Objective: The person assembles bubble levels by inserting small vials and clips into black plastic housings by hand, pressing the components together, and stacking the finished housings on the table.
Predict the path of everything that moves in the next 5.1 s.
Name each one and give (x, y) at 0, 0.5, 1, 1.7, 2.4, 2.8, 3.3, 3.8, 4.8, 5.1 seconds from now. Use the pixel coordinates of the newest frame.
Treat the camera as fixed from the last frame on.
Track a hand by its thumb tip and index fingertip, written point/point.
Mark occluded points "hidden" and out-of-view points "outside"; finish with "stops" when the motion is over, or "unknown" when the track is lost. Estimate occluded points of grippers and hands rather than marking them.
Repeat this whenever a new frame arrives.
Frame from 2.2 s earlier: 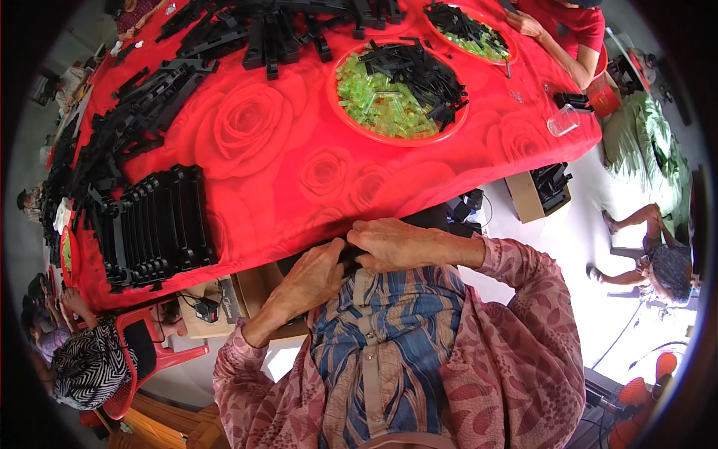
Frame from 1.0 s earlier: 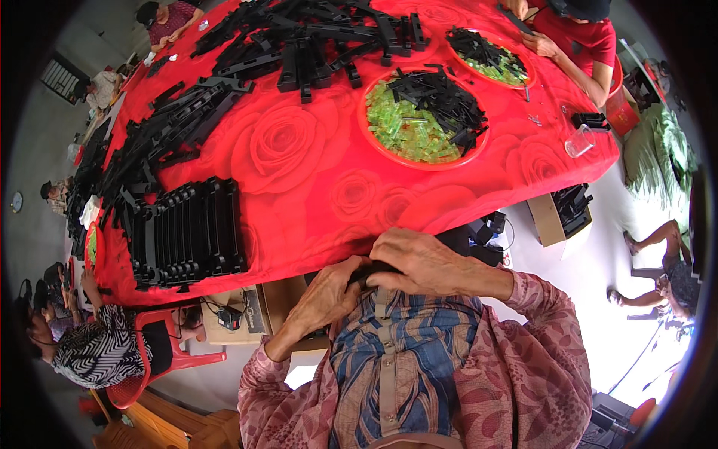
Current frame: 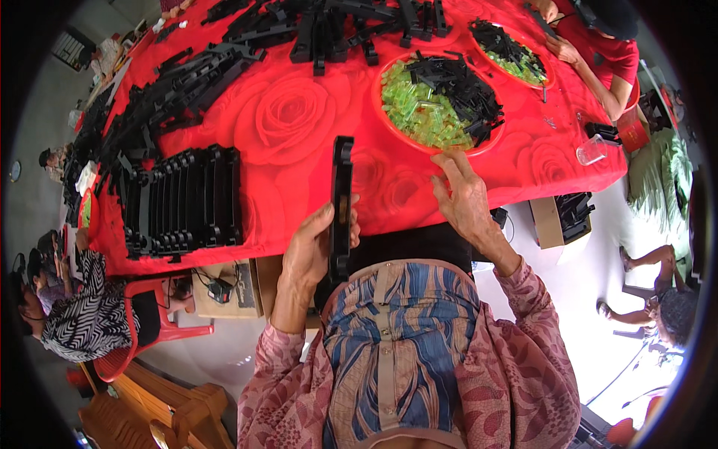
long black plastic level housing: (341, 208) (340, 192) (341, 193) (342, 196) (340, 199) (335, 198) (335, 199) (340, 132) (342, 143) (339, 168)
small black plastic clip strip: hidden hidden hidden hidden hidden (439, 82) (448, 85) (438, 94) (391, 159) (390, 166)
small black plastic clip strip: hidden hidden hidden hidden hidden (431, 106) (428, 101) (407, 112) (368, 182) (361, 192)
left hand: (326, 204)/(353, 198) (323, 184)/(354, 180) unknown
right hand: (437, 181)/(437, 161) (455, 122)/(455, 116) (431, 86)/(425, 70) (440, 80)/(439, 66) (442, 84)/(439, 71) (439, 81)/(440, 62) (461, 85)/(461, 75) (463, 93)/(461, 86) (407, 151)/(394, 154) (407, 156)/(405, 148)

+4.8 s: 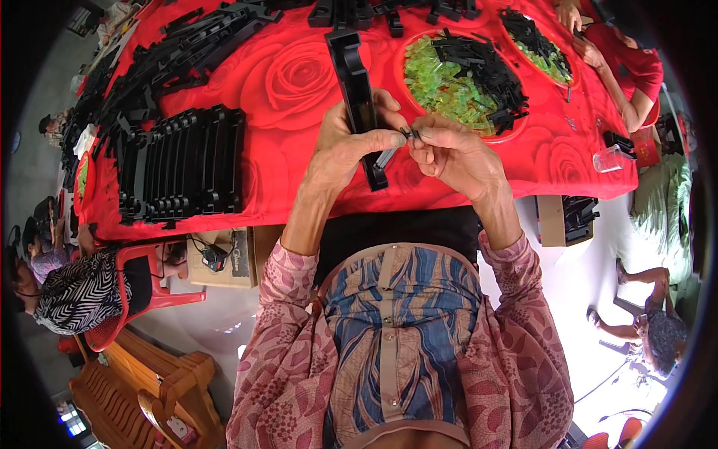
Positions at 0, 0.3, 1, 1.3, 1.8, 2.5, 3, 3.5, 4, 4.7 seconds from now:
long black plastic level housing: (361, 112) (355, 138) (348, 157) (332, 158) (333, 156) (290, 178) (320, 167) (339, 178) (327, 185) (340, 191)
small black plastic clip strip: (414, 135) (413, 142) (396, 140) (378, 140) (380, 142) (421, 182) (385, 132) stops
small black plastic clip strip: (386, 156) (377, 167) (361, 173) (346, 169) (344, 173) (304, 202) (333, 184) (345, 201) (351, 195) (360, 199)
left hand: (399, 137)/(391, 102) (394, 155)/(382, 130) (363, 148)/(369, 138) (348, 146)/(351, 142) (353, 147)/(353, 141) (319, 178)/(312, 169) (347, 159)/(342, 152) (364, 181)/(367, 172) (343, 184)/(352, 179) (356, 196)/(364, 177)
right hand: (431, 129)/(416, 130) (431, 133)/(429, 125) (417, 133)/(417, 125) (386, 148)/(383, 136) (394, 147)/(395, 142) (427, 179)/(428, 186) (391, 138)/(387, 124) (380, 194)/(374, 185) (391, 190)/(378, 179) (383, 182)/(370, 171)

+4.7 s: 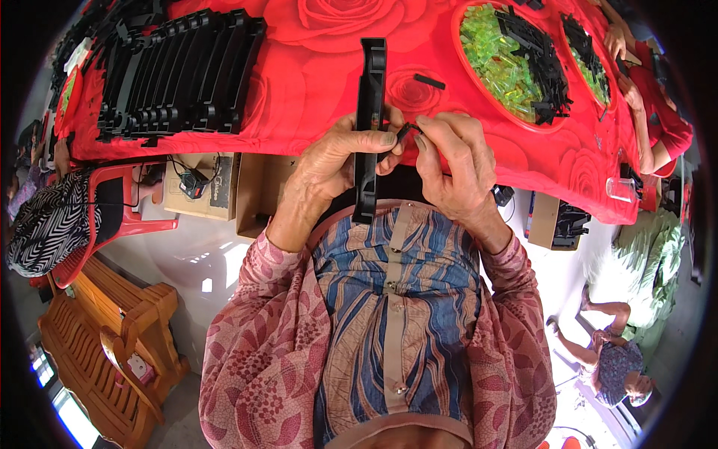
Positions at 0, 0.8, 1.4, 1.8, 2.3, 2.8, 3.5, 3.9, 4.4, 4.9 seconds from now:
long black plastic level housing: (369, 129) (349, 107) (306, 112) (313, 113) (281, 122) (220, 152) (356, 165) (377, 154) (374, 148) (377, 174)
small black plastic clip strip: (393, 144) (388, 142) (346, 140) (353, 142) (303, 140) (257, 141) (369, 188) (414, 166) (407, 163) (413, 151)
left hand: (389, 139)/(398, 121) (386, 146)/(374, 113) (340, 146)/(326, 125) (348, 146)/(336, 126) (298, 134)/(283, 116) (243, 145)/(237, 124) (374, 172)/(384, 161) (402, 158)/(405, 149) (402, 157)/(405, 145) (365, 139)/(396, 151)
right hand: (424, 132)/(421, 115) (414, 135)/(393, 130) (372, 144)/(363, 133) (365, 152)/(368, 138) (374, 146)/(373, 160) (302, 187)/(295, 176) (391, 185)/(386, 179) (440, 158)/(435, 138) (427, 159)/(426, 141) (432, 147)/(432, 135)

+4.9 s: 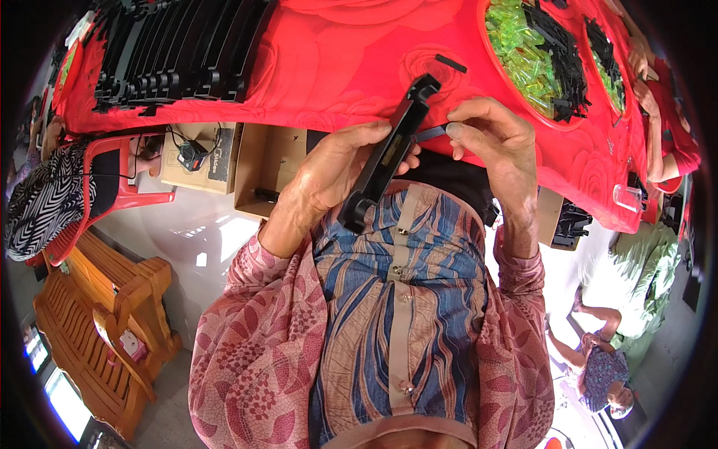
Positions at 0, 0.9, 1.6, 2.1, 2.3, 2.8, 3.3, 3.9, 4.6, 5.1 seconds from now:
long black plastic level housing: (389, 154) (395, 156) (397, 155) (397, 156) (397, 155) (398, 154) (404, 147) (404, 151) (408, 149) (410, 147)
small black plastic clip strip: (431, 132) (407, 149) (400, 155) stops
left hand: (380, 116)/(410, 131) (373, 146)/(392, 150) (376, 142)/(390, 148) (377, 143)/(389, 149) (376, 143)/(390, 147) (375, 142)/(390, 146) (390, 162)/(389, 150) (389, 160)/(386, 148) (396, 157)/(392, 155) (391, 158)/(393, 148)
right hand: (450, 130)/(451, 118) (425, 140)/(421, 134) (422, 147)/(423, 143) (424, 150)/(427, 143) (422, 151)/(426, 142) (423, 151)/(427, 142) (423, 151)/(426, 141) (424, 153)/(425, 147) stops

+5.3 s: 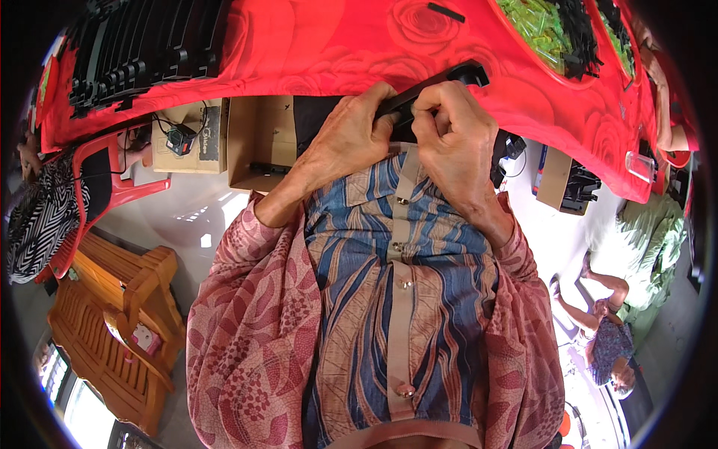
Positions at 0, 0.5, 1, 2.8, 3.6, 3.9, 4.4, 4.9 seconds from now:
long black plastic level housing: (406, 104) (415, 100) (409, 106) (397, 125) (404, 124) (419, 102) (442, 98) (444, 107)
small black plastic clip strip: (403, 114) (418, 103) (407, 110) (395, 131) (405, 133) (415, 108) (435, 105) (438, 113)
left hand: (391, 115)/(392, 104) (400, 111)/(397, 108) (393, 114)/(385, 117) (378, 125)/(383, 120) (383, 130)/(392, 121) (402, 115)/(411, 111) (420, 112)/(417, 110) (414, 120)/(412, 118)
right hand: (428, 111)/(426, 107) (464, 98)/(470, 90) (459, 86)/(456, 68) (419, 129)/(421, 120) (430, 126)/(427, 109) (454, 79)/(451, 57) (502, 34)/(467, 32) (518, 24)/(479, 29)

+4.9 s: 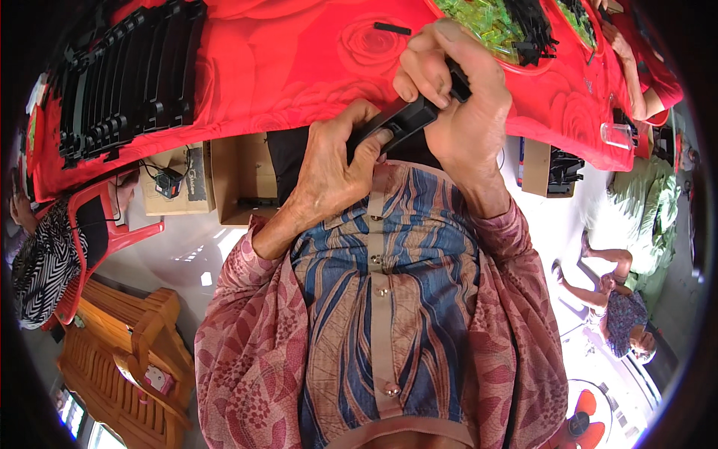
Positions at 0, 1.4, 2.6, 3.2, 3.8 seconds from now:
long black plastic level housing: (398, 123) (395, 126) (364, 120) (344, 95) (352, 99)
left hand: (376, 139)/(375, 138) (392, 128)/(396, 122) (374, 143)/(354, 105) (345, 121)/(324, 87) (363, 116)/(336, 94)
right hand: (450, 30)/(414, 45) (400, 57)/(390, 73) (426, 18)/(406, 23) (476, 73)/(447, 62) (417, 78)/(391, 83)

